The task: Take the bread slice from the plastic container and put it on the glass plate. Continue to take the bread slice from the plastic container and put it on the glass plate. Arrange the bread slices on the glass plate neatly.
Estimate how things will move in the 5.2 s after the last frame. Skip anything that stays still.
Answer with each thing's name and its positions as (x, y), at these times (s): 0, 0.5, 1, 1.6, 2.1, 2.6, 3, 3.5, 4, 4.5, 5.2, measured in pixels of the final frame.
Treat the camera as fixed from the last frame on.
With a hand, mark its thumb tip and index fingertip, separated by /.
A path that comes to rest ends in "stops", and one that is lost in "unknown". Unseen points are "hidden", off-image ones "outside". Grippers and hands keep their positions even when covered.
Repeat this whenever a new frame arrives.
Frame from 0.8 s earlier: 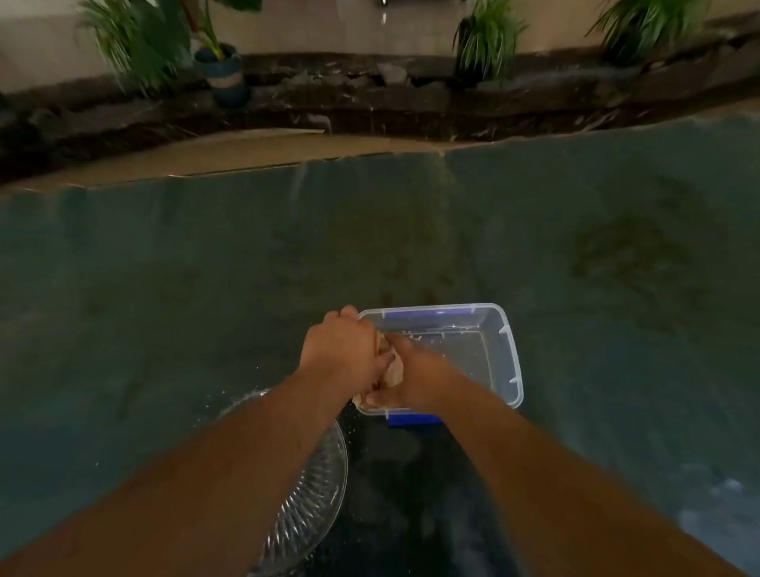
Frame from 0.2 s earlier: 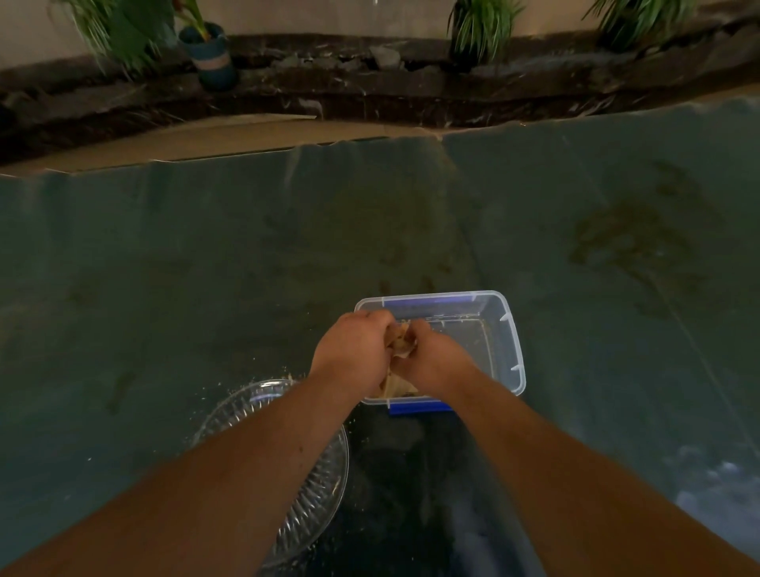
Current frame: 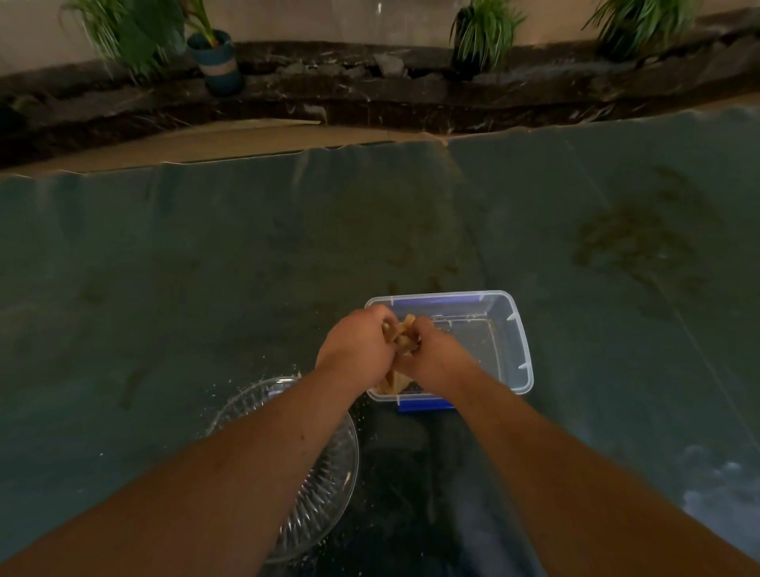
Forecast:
bread slice: (392, 332) (357, 325) (311, 367) (269, 439) (248, 434) (239, 433) (240, 428) (224, 428) stops
bread slice: hidden (404, 358) (400, 352) (368, 379) (328, 415) (297, 425) (299, 415) (316, 425) stops
bread slice: hidden (370, 368) (370, 368) (370, 368) (370, 368) (370, 368) (370, 368) (414, 362) (400, 349) (283, 448) (276, 486)
bread slice: hidden (364, 362) (364, 362) (364, 362) (364, 362) (364, 362) (364, 362) (372, 360) (367, 340) (238, 456) (243, 487)
left hand: (396, 340)/(398, 322) (342, 319)/(345, 294) (285, 364)/(291, 343) (249, 445)/(234, 408) (249, 478)/(267, 444) (252, 478)/(257, 432) (251, 476)/(257, 437) (379, 332)/(350, 344) (367, 327)/(356, 326) (228, 444)/(223, 426) (245, 466)/(237, 434)
right hand: (387, 353)/(400, 338) (416, 329)/(417, 314) (384, 375)/(389, 336) (421, 358)/(425, 338) (337, 399)/(305, 370) (300, 468)/(290, 430) (313, 449)/(291, 422) (434, 344)/(449, 334) (420, 335)/(422, 332) (316, 430)/(322, 421) (286, 452)/(291, 431)

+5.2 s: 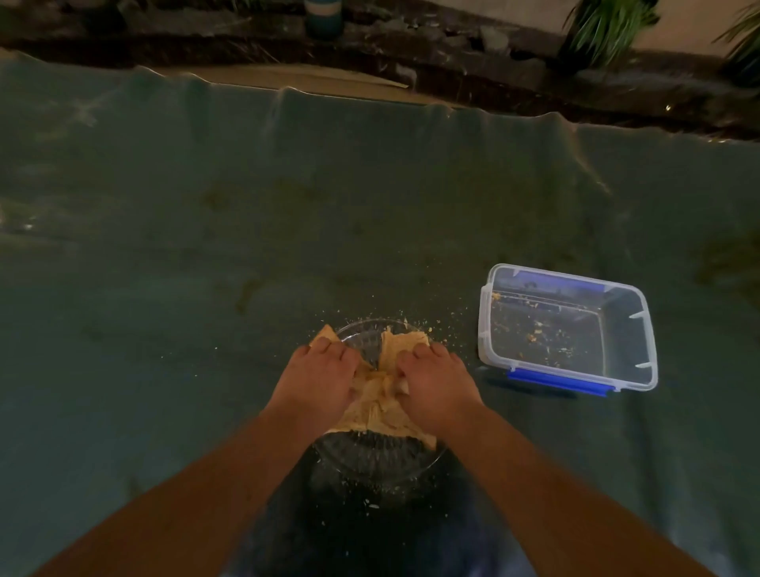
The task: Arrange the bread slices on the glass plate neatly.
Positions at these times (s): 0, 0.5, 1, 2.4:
bread slice: (327, 340) (336, 356) (343, 351) (349, 354)
bread slice: (403, 350) (406, 358) (412, 350) (419, 351)
bread slice: (399, 414) (404, 450) (407, 447) (398, 424)
bread slice: (353, 409) (344, 448) (350, 451) (366, 423)
left hand: (356, 391)/(352, 361) (352, 421)/(349, 392) (377, 394)/(367, 364) (374, 416)/(364, 372)
right hand: (398, 388)/(401, 370) (398, 411)/(398, 395) (407, 395)/(402, 372) (391, 414)/(397, 368)

